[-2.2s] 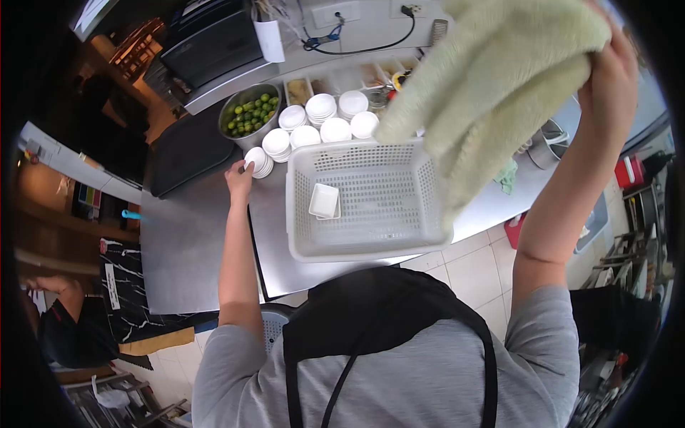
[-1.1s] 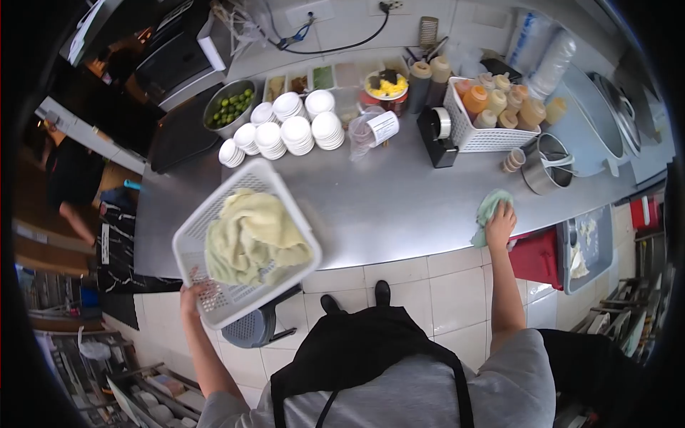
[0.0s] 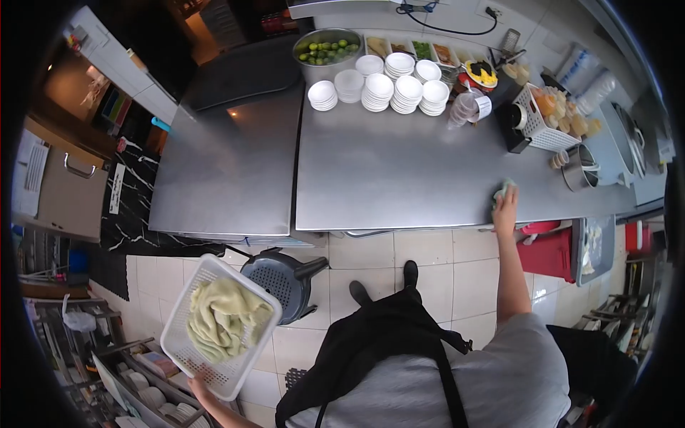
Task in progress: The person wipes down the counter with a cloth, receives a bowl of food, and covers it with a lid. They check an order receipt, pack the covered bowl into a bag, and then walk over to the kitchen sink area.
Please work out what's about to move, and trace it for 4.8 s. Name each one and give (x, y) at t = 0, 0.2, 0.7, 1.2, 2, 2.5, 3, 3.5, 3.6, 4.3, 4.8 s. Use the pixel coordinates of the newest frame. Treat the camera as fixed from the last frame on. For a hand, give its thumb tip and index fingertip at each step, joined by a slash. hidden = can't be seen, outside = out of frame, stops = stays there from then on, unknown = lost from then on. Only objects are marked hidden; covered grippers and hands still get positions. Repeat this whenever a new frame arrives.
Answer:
white perforated plastic basket: (221, 326) (248, 325) (368, 289) (441, 246) hidden hidden hidden hidden hidden hidden hidden
pale yellow towel: (225, 318) (253, 318) (350, 282) (374, 245) hidden hidden hidden hidden hidden hidden hidden
small green cloth: (501, 196) (454, 166) (395, 187) (572, 207) (548, 198) (419, 146) (311, 182) (517, 192) (543, 191) (435, 201) (350, 157)
left hand: (202, 373)/(190, 359) (216, 365)/(204, 351) (304, 322)/(298, 311) (368, 273)/(363, 267) (385, 270)/(378, 270) (358, 307)/(354, 307) (321, 306)/(321, 304) (468, 35)/(463, 22) outside outside (274, 297)/(272, 289)
right hand: (491, 194)/(497, 182) (432, 171)/(445, 159) (379, 209)/(381, 187) (567, 209)/(572, 202) (535, 212)/(541, 201) (399, 167)/(399, 145) (314, 203)/(305, 185) (508, 206)/(514, 190) (534, 202)/(541, 190) (418, 223)/(405, 204) (345, 167)/(340, 149)

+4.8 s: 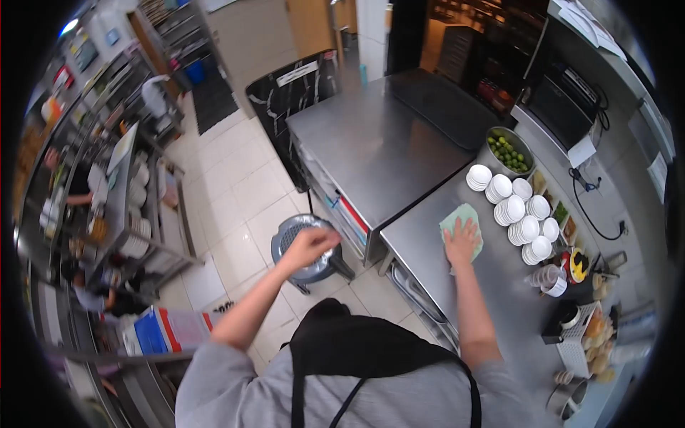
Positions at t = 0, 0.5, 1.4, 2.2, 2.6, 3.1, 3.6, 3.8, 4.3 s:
small green cloth: (461, 229) (412, 150) (310, 146) (396, 301) (460, 247) (496, 424) hidden hidden hidden
left hand: (338, 246)/(340, 241) (275, 265)/(277, 265) (277, 272)/(276, 275) (408, 290)/(415, 296) (465, 277)/(472, 264) (504, 426)/outside (544, 423)/(553, 419) outside outside
right hand: (449, 232)/(458, 219) (392, 149)/(397, 137) (305, 150)/(300, 142) (396, 344)/(422, 335) outside outside outside outside outside

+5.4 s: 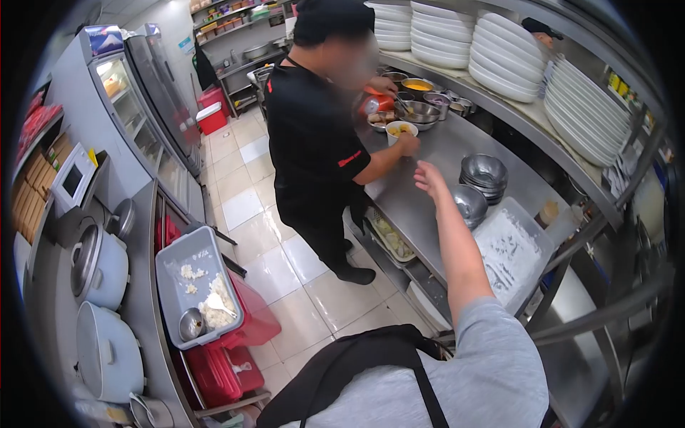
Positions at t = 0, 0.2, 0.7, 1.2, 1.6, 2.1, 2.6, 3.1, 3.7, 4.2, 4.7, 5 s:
white paper bowl of food: (401, 133) (401, 133) (384, 164) (361, 197) outside hidden hidden hidden hidden hidden hidden hidden
left hand: (280, 395)/(278, 395) (298, 388)/(297, 388) (323, 412)/(320, 413) outside outside unknown
right hand: (417, 161)/(418, 162) (428, 146)/(431, 151) (401, 148)/(395, 159) (389, 191)/(366, 199) outside unknown

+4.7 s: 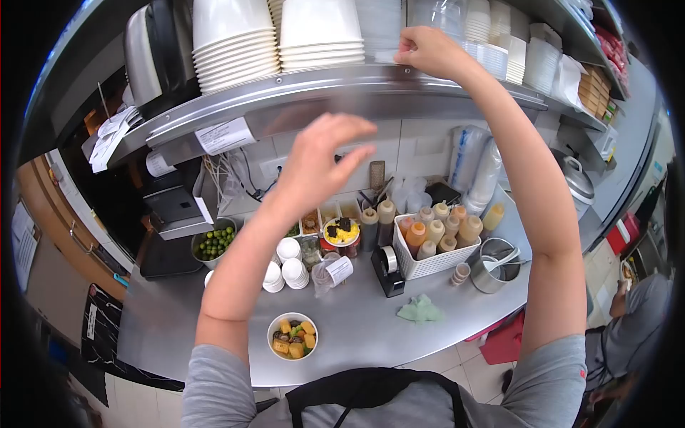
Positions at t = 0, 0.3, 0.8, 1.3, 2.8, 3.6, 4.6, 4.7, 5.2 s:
clear round plastic lid: (390, 57) (399, 50) (407, 82) (311, 320) (301, 332) stops
strip of clear tape: hidden hidden hidden hidden hidden (392, 283) (297, 329) stops
left hand: (367, 148)/(368, 129) (381, 69)/(382, 55) (356, 13)/(376, 38) (255, 318)/(257, 311) (290, 312)/(290, 309) (384, 286)/(390, 287) (271, 295)/(269, 294) (279, 297)/(276, 295) (287, 314)/(292, 316)
right hand: (398, 56)/(409, 53) (410, 40)/(419, 44) (439, 59)/(444, 54) (319, 294)/(317, 295) (315, 309)/(317, 303) (399, 287)/(395, 287) (322, 364)/(331, 368) (317, 366)/(326, 369) (319, 347)/(323, 338)

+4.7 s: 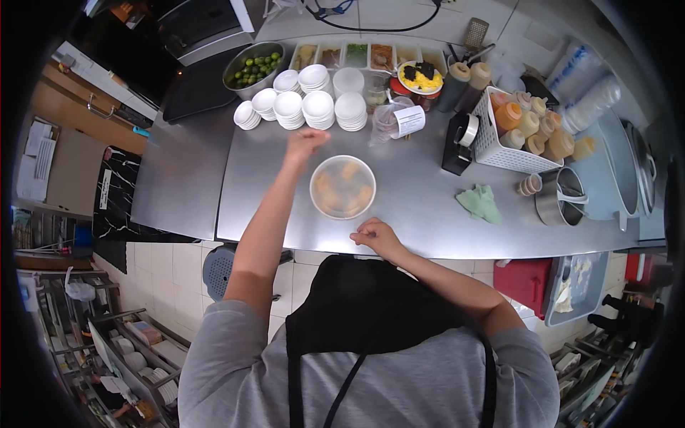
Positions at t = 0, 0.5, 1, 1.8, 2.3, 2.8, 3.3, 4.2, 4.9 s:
white paper bowl of food: (342, 187) (342, 185) (338, 185) (342, 188) (361, 179) stops
clear round plastic lid: (342, 186) (342, 184) (339, 184) (343, 187) (361, 178) stops
strip of clear tape: hidden hidden hidden hidden (463, 155) (453, 213) (363, 187) hidden hidden
white printed receipt: hidden hidden hidden hidden hidden hidden hidden (131, 151) (178, 137)
white printed receipt: hidden hidden hidden hidden hidden hidden hidden (129, 186) (179, 145)
left hand: (325, 136)/(322, 134) (329, 160)/(334, 164) (300, 142)/(300, 144) (324, 177)/(319, 175) (460, 170)/(459, 168) (455, 168)/(450, 167) (343, 149)/(345, 153) (168, 143)/(130, 153) (165, 138)/(167, 138)
right hand: (352, 236)/(361, 241) (359, 210)/(366, 200) (556, 93)/(555, 95) (522, 111)/(519, 110) (466, 149)/(462, 149) (453, 257)/(453, 255) (385, 223)/(394, 220) (400, 198)/(410, 201) (401, 197)/(410, 201)

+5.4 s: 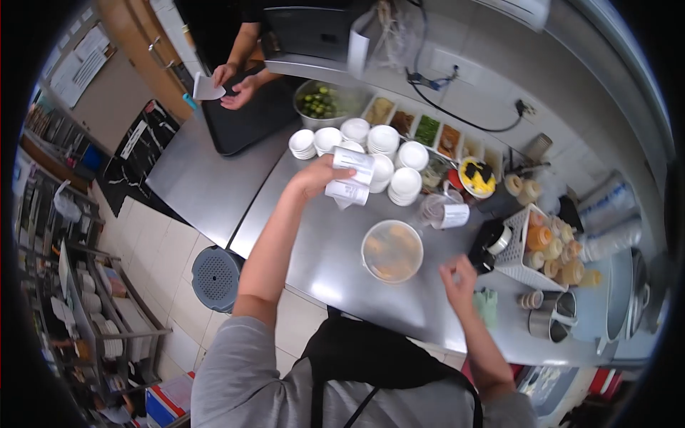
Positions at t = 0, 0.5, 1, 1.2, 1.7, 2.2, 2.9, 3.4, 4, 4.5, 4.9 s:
white printed receipt: (353, 165) (458, 197) (561, 62) (580, 54) (581, 47) (581, 47) hidden hidden hidden hidden hidden
white printed receipt: (348, 192) (392, 193) (403, 172) (410, 176) (456, 231) outside hidden hidden hidden hidden hidden
left hand: (354, 173)/(357, 165) (386, 188)/(410, 170) (402, 155)/(410, 142) (406, 144)/(414, 132) (426, 212)/(429, 194) (513, 403)/(511, 415) unknown
right hand: (437, 268)/(443, 271) (463, 191)/(463, 166) (586, 81)/(584, 63) (617, 76)/(625, 68) (462, 242)/(452, 226) outside/(500, 427) unknown

